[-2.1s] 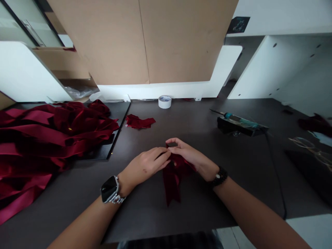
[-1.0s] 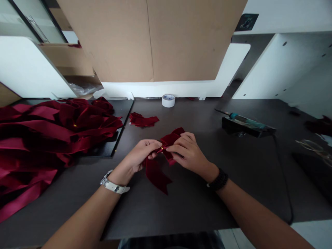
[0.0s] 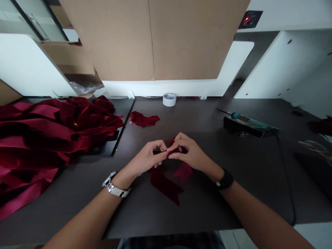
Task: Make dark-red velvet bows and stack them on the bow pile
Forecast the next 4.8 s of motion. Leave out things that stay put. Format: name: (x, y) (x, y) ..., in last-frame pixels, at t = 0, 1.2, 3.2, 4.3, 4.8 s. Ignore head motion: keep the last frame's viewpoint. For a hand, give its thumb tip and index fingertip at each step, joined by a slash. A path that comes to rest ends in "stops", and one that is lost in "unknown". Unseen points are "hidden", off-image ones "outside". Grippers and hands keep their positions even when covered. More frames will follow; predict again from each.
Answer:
dark-red velvet bow: (168, 155) (171, 153) (157, 136) (140, 123) (141, 122)
teal soldering iron taped to a black base: (248, 125) (248, 125) hidden hidden (211, 137)
left hand: (172, 153)/(166, 155) (174, 152)/(166, 154) (154, 136)/(148, 141) (137, 127)/(131, 131) (138, 127)/(132, 130)
right hand: (168, 155)/(168, 153) (171, 149)/(176, 152) unknown

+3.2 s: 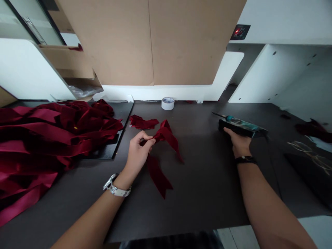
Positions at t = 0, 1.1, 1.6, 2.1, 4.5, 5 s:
dark-red velvet bow: (157, 139) (141, 127) (142, 126) (142, 126) (141, 129) (141, 129)
left hand: (155, 140)/(149, 144) (139, 130)/(133, 135) stops

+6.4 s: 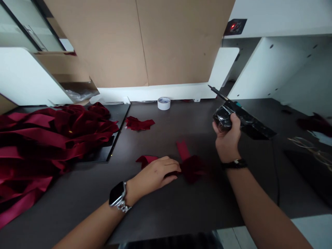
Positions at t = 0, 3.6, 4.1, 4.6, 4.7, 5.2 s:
teal soldering iron taped to a black base: (241, 119) hidden hidden (234, 126) stops
dark-red velvet bow: hidden outside outside outside (21, 140) (155, 204)
left hand: (178, 177)/(183, 174) outside unknown

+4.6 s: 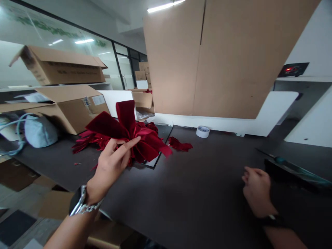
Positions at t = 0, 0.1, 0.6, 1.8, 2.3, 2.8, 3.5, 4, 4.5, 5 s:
dark-red velvet bow: (130, 138) (140, 138) (201, 213) (209, 183) stops
short dark-red velvet strip: hidden hidden hidden (189, 139) (206, 169) (204, 171) (205, 170) (207, 170) (207, 170) (211, 170)
left hand: (127, 147)/(139, 138) (138, 147)/(148, 139) (212, 208)/(209, 203) (185, 139)/(185, 141) (206, 163)/(200, 168) (204, 166)/(200, 172) (208, 174)/(205, 172) (206, 172)/(205, 173) (205, 172)/(204, 177) (207, 172)/(204, 177)
right hand: (248, 162)/(255, 169) (240, 163)/(248, 167) (219, 165)/(223, 168) (219, 164)/(220, 166) (207, 175)/(204, 159) (206, 177)/(201, 175) (210, 171)/(212, 174) (210, 170)/(215, 170) (214, 168)/(214, 167) (206, 171)/(204, 171)

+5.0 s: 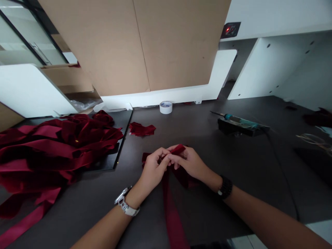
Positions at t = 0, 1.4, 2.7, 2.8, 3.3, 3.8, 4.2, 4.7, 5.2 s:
dark-red velvet bow: (172, 173) (178, 177) (172, 166) (173, 165) (172, 165) (177, 167) (182, 168) (176, 164) (165, 158)
short dark-red velvet strip: (176, 150) (181, 159) (175, 151) (175, 151) (174, 152) (175, 151) hidden hidden hidden
left hand: (172, 154)/(171, 160) (174, 175)/(179, 167) (174, 167)/(169, 158) (174, 166)/(169, 158) (174, 168)/(168, 158) (172, 167)/(177, 159) (175, 168)/(178, 162) (169, 162)/(171, 158) (167, 155)/(164, 160)
right hand: (170, 154)/(169, 153) (176, 169)/(177, 166) (171, 156)/(172, 159) (171, 155)/(173, 158) (171, 156)/(174, 159) (172, 154)/(172, 157) (173, 157)/(167, 152) (181, 156)/(173, 155) (176, 159)/(168, 158)

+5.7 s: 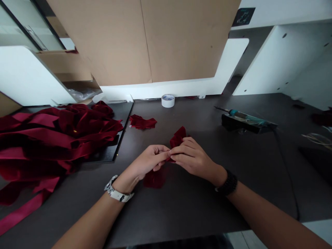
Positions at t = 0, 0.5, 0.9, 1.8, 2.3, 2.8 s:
dark-red velvet bow: (169, 154) (169, 154) (181, 160) (170, 153) (166, 151) (167, 151)
left hand: (174, 152)/(169, 157) (172, 152)/(170, 155) (181, 163)/(180, 165) (172, 156)/(168, 155) (167, 147)/(161, 150) (172, 149)/(166, 151)
right hand: (174, 158)/(172, 162) (171, 155)/(174, 156) (180, 140)/(178, 140) (173, 154)/(171, 152) (176, 157)/(171, 154) (174, 156)/(173, 161)

